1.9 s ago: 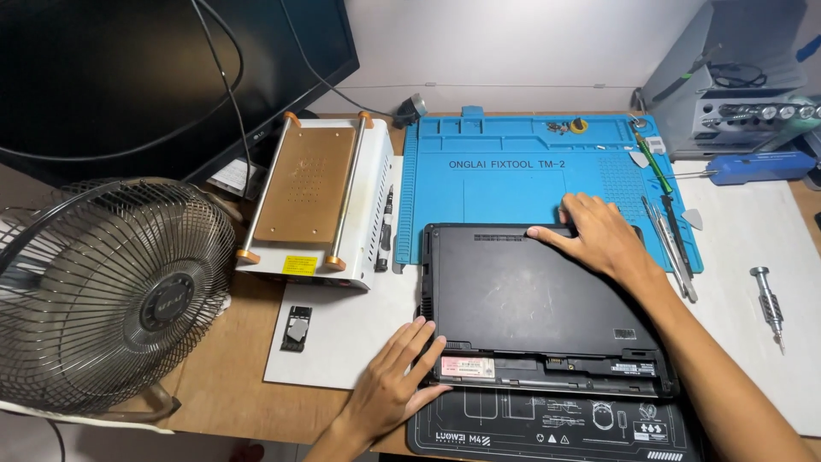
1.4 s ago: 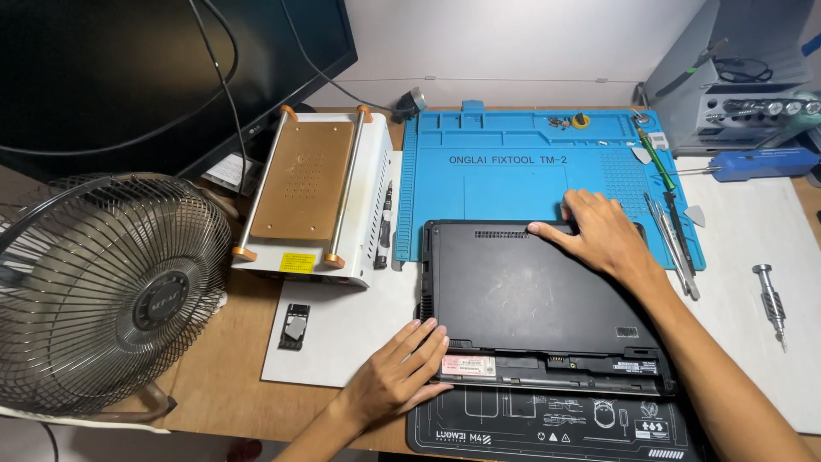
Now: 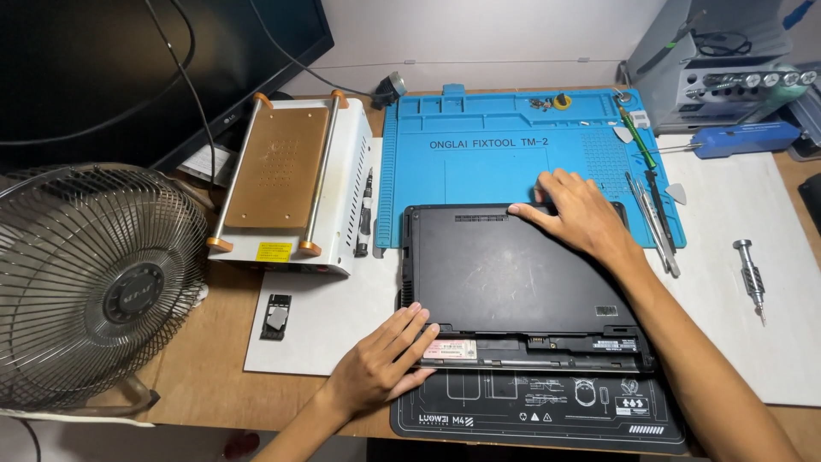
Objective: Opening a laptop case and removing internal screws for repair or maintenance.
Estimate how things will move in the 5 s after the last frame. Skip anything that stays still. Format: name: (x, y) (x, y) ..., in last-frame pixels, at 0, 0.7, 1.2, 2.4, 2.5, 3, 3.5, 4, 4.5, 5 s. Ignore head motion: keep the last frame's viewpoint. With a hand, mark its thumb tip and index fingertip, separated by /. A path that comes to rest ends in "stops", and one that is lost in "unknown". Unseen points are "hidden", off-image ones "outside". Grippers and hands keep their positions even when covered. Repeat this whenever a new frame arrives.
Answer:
black laptop bottom cover: (521, 267) (516, 268) (516, 267) (516, 262) (515, 261) (514, 257) (521, 257) (531, 235) (504, 262) (506, 271)
black laptop: (525, 286) (513, 288) (510, 287) (512, 285) (512, 284) (508, 284) (511, 290) (491, 355) stops
left hand: (436, 368)/(436, 329) (445, 231)/(443, 203) (443, 223)/(444, 202) (447, 232)/(441, 190) (447, 230)/(441, 190) (430, 209)/(435, 180) (436, 226)/(446, 207) (412, 256)/(418, 232) (390, 239)/(395, 223) (407, 255)/(414, 217)
right hand: (514, 210)/(548, 208) (433, 397)/(426, 332) (440, 362)/(428, 329) (436, 363)/(427, 325) (435, 363)/(426, 325) (437, 361)/(428, 327) (437, 362)/(428, 329) (540, 310)/(558, 262) (626, 256)/(626, 216) (615, 264)/(634, 257)

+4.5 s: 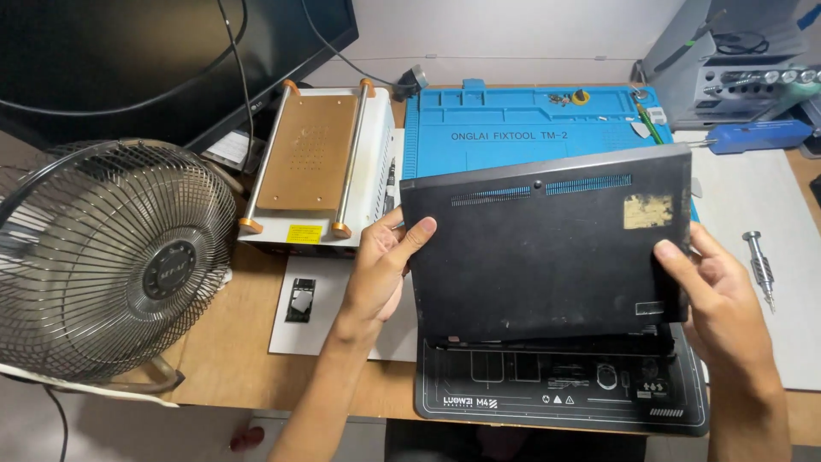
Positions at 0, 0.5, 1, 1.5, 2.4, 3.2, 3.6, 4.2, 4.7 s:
black laptop bottom cover: (545, 246) (544, 257) (585, 246) (547, 224) (535, 223) (354, 180) (322, 168) (312, 167) (312, 167)
left hand: (432, 223)/(435, 209) (449, 238)/(453, 203) (457, 277)/(477, 285) (421, 254)/(396, 195) (444, 267)/(439, 236) (355, 272)/(310, 260) (349, 229)/(312, 217) (385, 282)/(383, 284) (458, 285)/(439, 250)
right hand: (664, 243)/(662, 205) (649, 252)/(667, 245) (704, 244)/(692, 208) (649, 259)/(655, 209) (647, 244)/(651, 196) (441, 168)/(433, 128) (393, 211)/(393, 161) (513, 258)/(502, 225) (690, 255)/(697, 231)

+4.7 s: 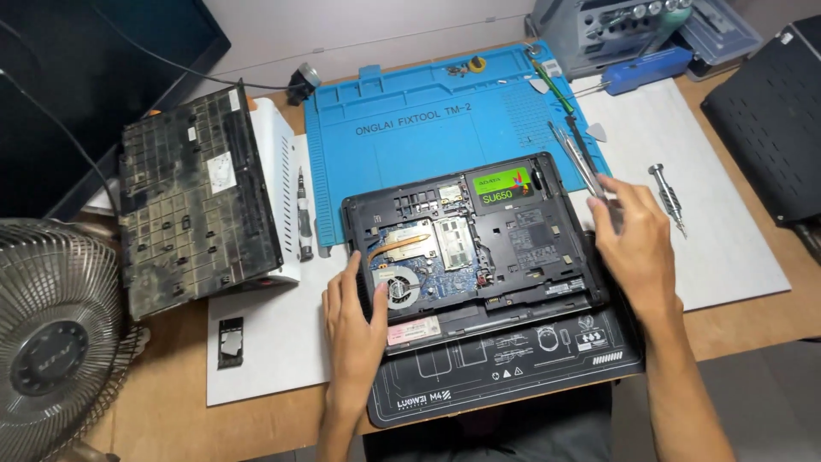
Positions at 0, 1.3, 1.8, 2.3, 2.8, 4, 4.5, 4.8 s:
left hand: (382, 286)/(357, 255) (417, 257)/(442, 224) (441, 239)/(446, 221) (438, 240)/(445, 219) (440, 242)/(446, 221) (437, 241)/(448, 217) (441, 244)/(446, 218) (445, 250)/(457, 215)
right hand: (596, 202)/(599, 177) (457, 310)/(459, 263) stops

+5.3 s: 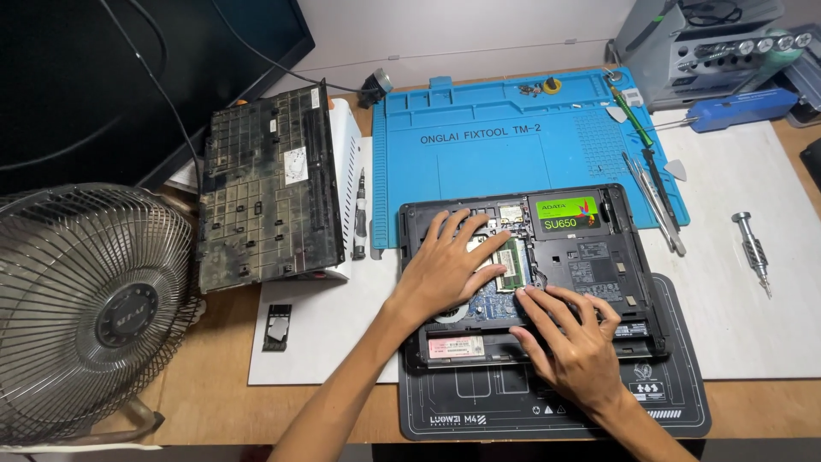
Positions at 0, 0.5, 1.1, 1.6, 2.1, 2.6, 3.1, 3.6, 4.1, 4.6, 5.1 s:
green RAM stick: (511, 266) (511, 266) (508, 265) (508, 266) (508, 267) (505, 265) (486, 237) (488, 123) (483, 95) (475, 97) (475, 97)
left hand: (504, 269)/(506, 231) (502, 270)/(510, 235) (502, 271)/(508, 234) (502, 274)/(508, 236) (502, 279)/(509, 233) (488, 263)/(491, 244) (472, 238)/(477, 218) (415, 206)/(423, 193) (422, 208)/(428, 195) (421, 213)/(425, 199) (432, 287)/(413, 251)
right hand: (511, 330)/(521, 294) (513, 331)/(522, 292) (512, 331)/(521, 293) (510, 332)/(521, 293) (507, 336)/(522, 291) (508, 334)/(527, 284) (505, 267)/(511, 231) (510, 138)/(506, 116) (500, 92)/(497, 83) (512, 126)/(510, 104) (617, 289)/(650, 245)

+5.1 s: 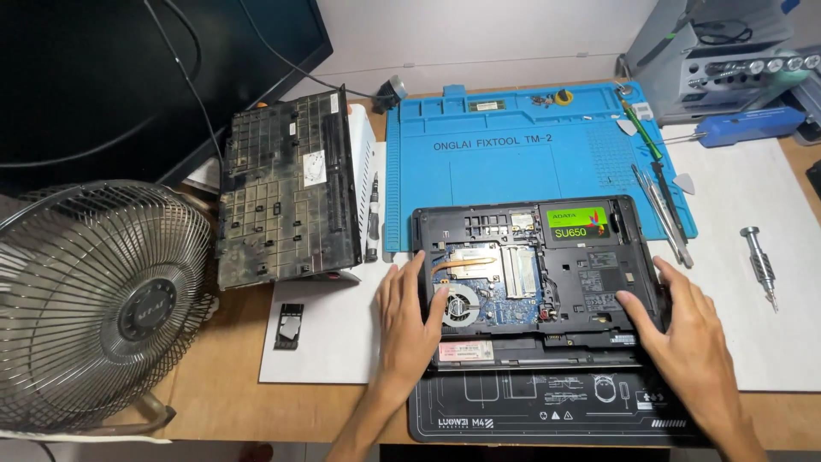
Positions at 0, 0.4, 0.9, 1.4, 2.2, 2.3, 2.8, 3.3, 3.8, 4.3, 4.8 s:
black laptop: (535, 281) (536, 281) (531, 275) (526, 226) (524, 217) stops
silver precision screwdriver: (759, 263) (759, 263) (759, 263) (759, 263) (759, 263) (759, 263) (743, 240) (599, 186) (525, 190) (536, 107) (563, 97)
left hand: (442, 290)/(424, 254) (438, 298)/(429, 261) (435, 296)/(426, 256) (429, 242)/(430, 203) (432, 235)/(448, 200) (434, 236)/(450, 194) (470, 198)/(469, 206) (448, 198)/(462, 211) (480, 224)/(488, 205) (516, 173)/(516, 177) (496, 195)/(488, 176)
right hand: (623, 297)/(656, 255) (643, 284)/(662, 266) (639, 270)/(654, 255) (631, 223)/(642, 211) (618, 227)/(635, 212) (634, 236)/(643, 219) (734, 243)/(754, 231) (594, 193)/(617, 195) (520, 196)/(540, 195) (530, 102)/(518, 116) (547, 81)/(554, 117)

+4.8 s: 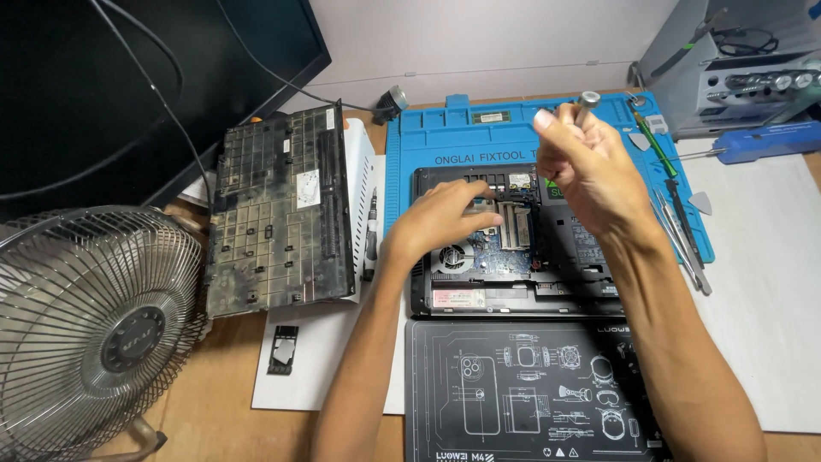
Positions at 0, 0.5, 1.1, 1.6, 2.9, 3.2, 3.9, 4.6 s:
silver precision screwdriver: (576, 126) (501, 213) (521, 245) (506, 271) hidden hidden hidden hidden
left hand: (502, 220)/(494, 198) (483, 237)/(475, 214) (477, 244)/(477, 221) (481, 236)/(480, 214) (482, 236)/(473, 209) (484, 236)/(474, 209) (493, 242)/(485, 214) (489, 237)/(482, 214)
right hand: (559, 108)/(565, 145) (489, 233)/(519, 234) (519, 261)/(529, 259) (496, 311)/(506, 293) (491, 303)/(484, 288) (482, 288)/(483, 273) (495, 298)/(488, 285) (488, 294)/(488, 278)

